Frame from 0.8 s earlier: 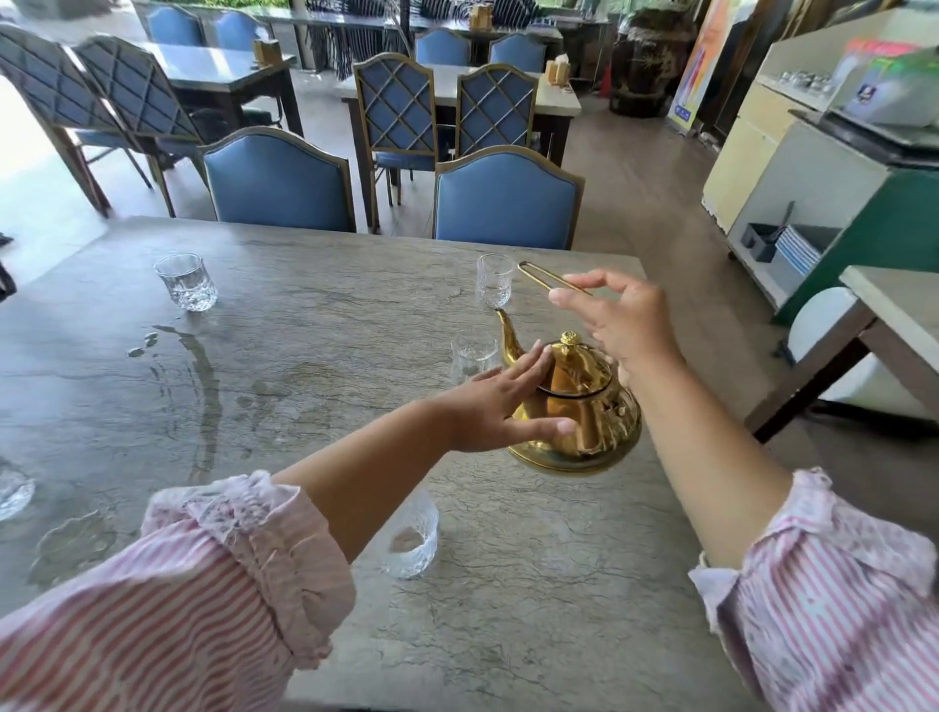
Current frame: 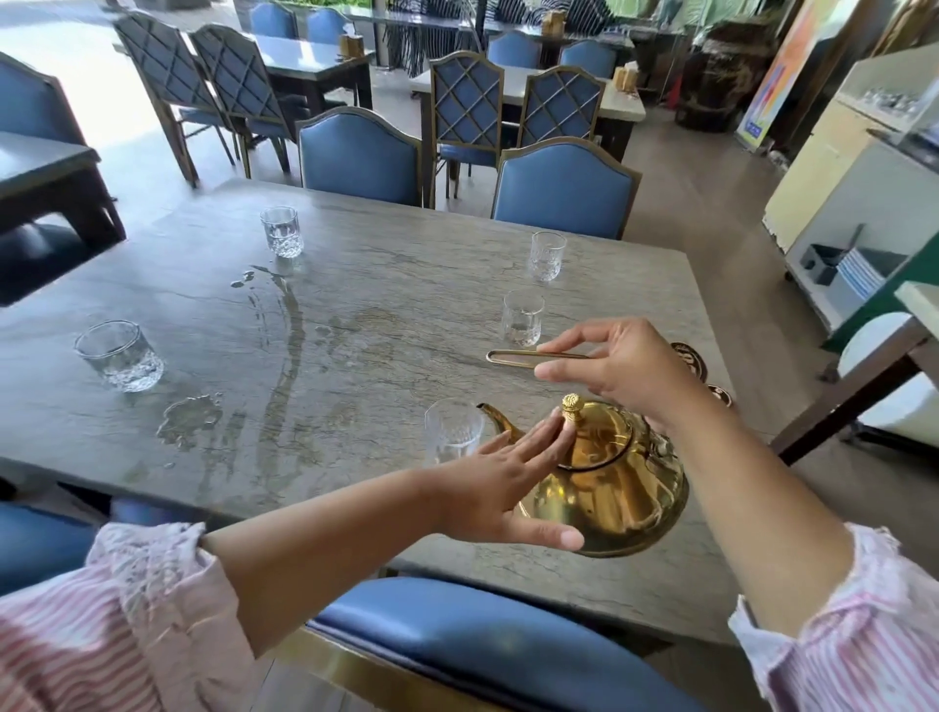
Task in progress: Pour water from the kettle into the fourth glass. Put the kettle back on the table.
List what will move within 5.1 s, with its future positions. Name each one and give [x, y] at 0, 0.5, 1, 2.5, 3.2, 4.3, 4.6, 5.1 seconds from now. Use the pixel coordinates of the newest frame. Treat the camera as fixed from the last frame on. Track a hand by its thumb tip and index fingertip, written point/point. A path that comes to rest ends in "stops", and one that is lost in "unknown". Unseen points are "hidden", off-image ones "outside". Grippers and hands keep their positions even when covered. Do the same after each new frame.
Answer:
gold metal kettle: [599, 477] [583, 469] [583, 462] [595, 437] [581, 457] [544, 398] [384, 326] [339, 295]
left hand: [577, 540]/[578, 418] [552, 521]/[554, 415] [555, 515]/[551, 408] [573, 480]/[560, 388] [557, 497]/[548, 406] [505, 371]/[533, 321] [352, 278]/[396, 257] [333, 275]/[352, 258]
right hand: [533, 370]/[538, 354] [478, 378]/[485, 363] [465, 372]/[473, 358] [471, 359]/[477, 347] [466, 379]/[473, 366] [498, 226]/[524, 244] [394, 166]/[410, 185] [351, 204]/[350, 210]

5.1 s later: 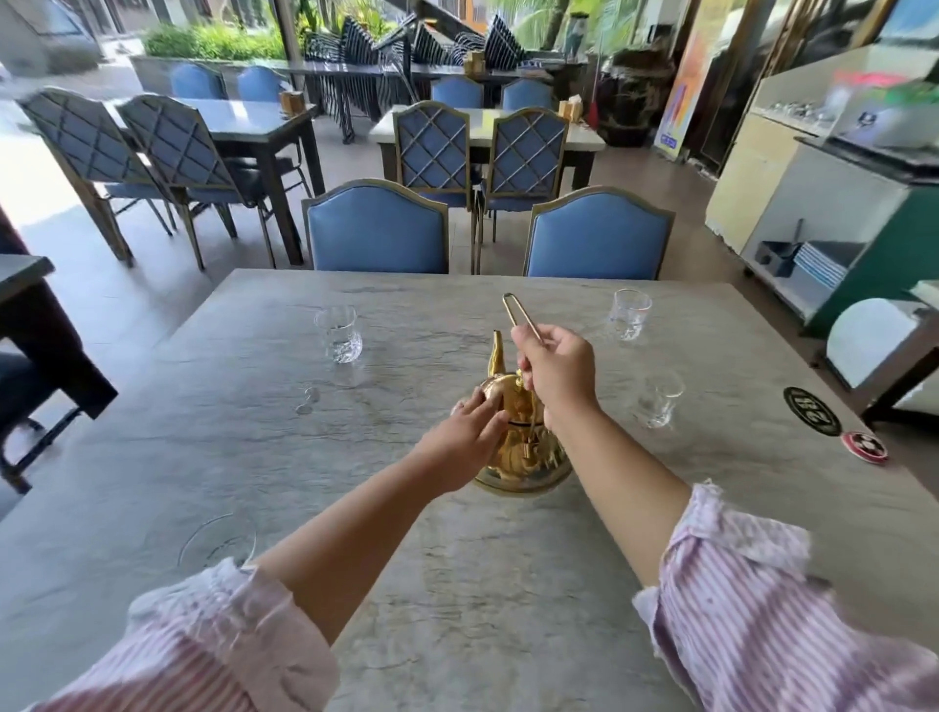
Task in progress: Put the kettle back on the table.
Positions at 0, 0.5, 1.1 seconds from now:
gold metal kettle: [518, 436] [488, 412] [495, 411]
left hand: [507, 413]/[505, 381] [485, 405]/[481, 378] [465, 403]/[463, 369]
right hand: [519, 326]/[516, 333] [491, 330]/[497, 333] [498, 330]/[498, 310]

